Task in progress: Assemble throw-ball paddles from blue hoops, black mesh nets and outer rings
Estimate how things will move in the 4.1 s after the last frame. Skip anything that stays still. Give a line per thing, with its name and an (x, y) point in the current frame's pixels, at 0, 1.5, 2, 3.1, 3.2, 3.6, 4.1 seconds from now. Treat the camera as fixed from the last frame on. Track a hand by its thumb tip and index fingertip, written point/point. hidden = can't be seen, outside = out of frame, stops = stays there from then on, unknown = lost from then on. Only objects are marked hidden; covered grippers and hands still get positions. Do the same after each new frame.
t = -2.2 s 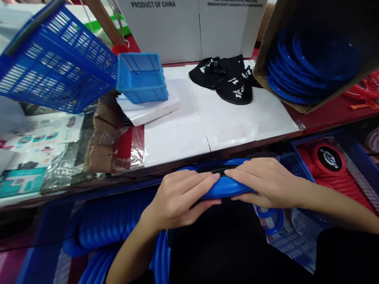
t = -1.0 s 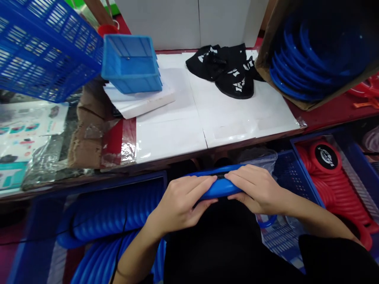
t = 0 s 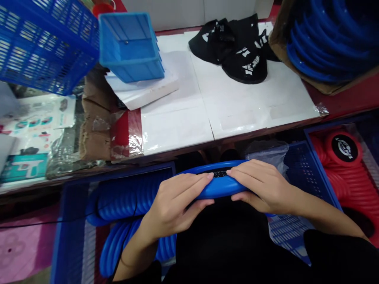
blue paddle with black Throw Ball mesh: (218, 181) (220, 169) (218, 169) (215, 154) (209, 144) (218, 144) (220, 163)
left hand: (211, 200)/(217, 179) (215, 181)/(218, 165) (185, 186)/(189, 163) (184, 154)/(183, 143) unknown
right hand: (233, 199)/(225, 177) (230, 180)/(228, 164) (250, 170)/(243, 160) (251, 151)/(246, 134) (260, 138)/(253, 131) (267, 142)/(259, 131) (260, 165)/(253, 148)

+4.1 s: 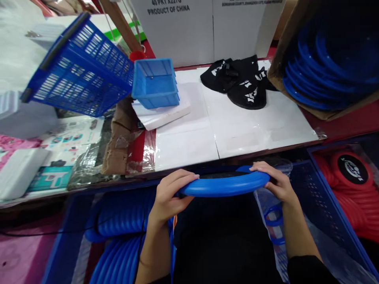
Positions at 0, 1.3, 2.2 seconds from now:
blue paddle with black Throw Ball mesh: (224, 182) (221, 195) (225, 190)
left hand: (195, 185)/(201, 177) (204, 203)/(202, 185) (229, 200)/(232, 188)
right hand: (262, 186)/(255, 169) (247, 206)/(239, 187) (231, 201)/(229, 188)

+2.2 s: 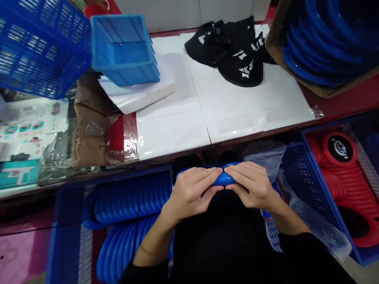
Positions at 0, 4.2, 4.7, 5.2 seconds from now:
blue paddle with black Throw Ball mesh: (218, 176) (185, 187) hidden hidden
left hand: (222, 186)/(225, 173) (146, 241)/(150, 230) unknown

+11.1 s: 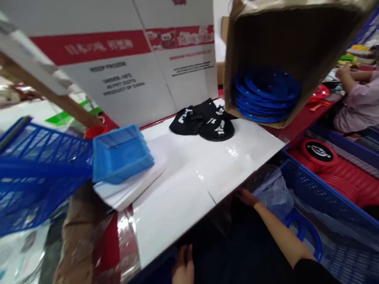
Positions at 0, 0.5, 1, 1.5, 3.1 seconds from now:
blue plastic hoop: (272, 84) (272, 84) (275, 87) (223, 121) (209, 168)
right hand: (236, 192)/(236, 192) (270, 202)/(265, 200) (265, 102)/(267, 92) (232, 155)/(219, 153) unknown

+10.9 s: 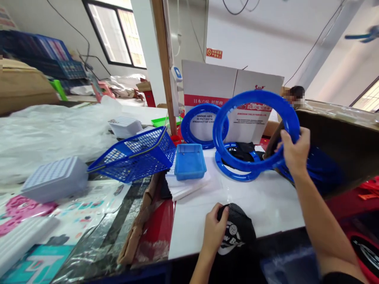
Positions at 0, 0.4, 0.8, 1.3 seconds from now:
black printed mesh net: (236, 232) (237, 244) (238, 257) (220, 197)
blue outer ring: (219, 165) (240, 218) (234, 222) (245, 221)
left hand: (227, 205)/(226, 214) outside (263, 236)/(260, 233) (226, 179)/(219, 179)

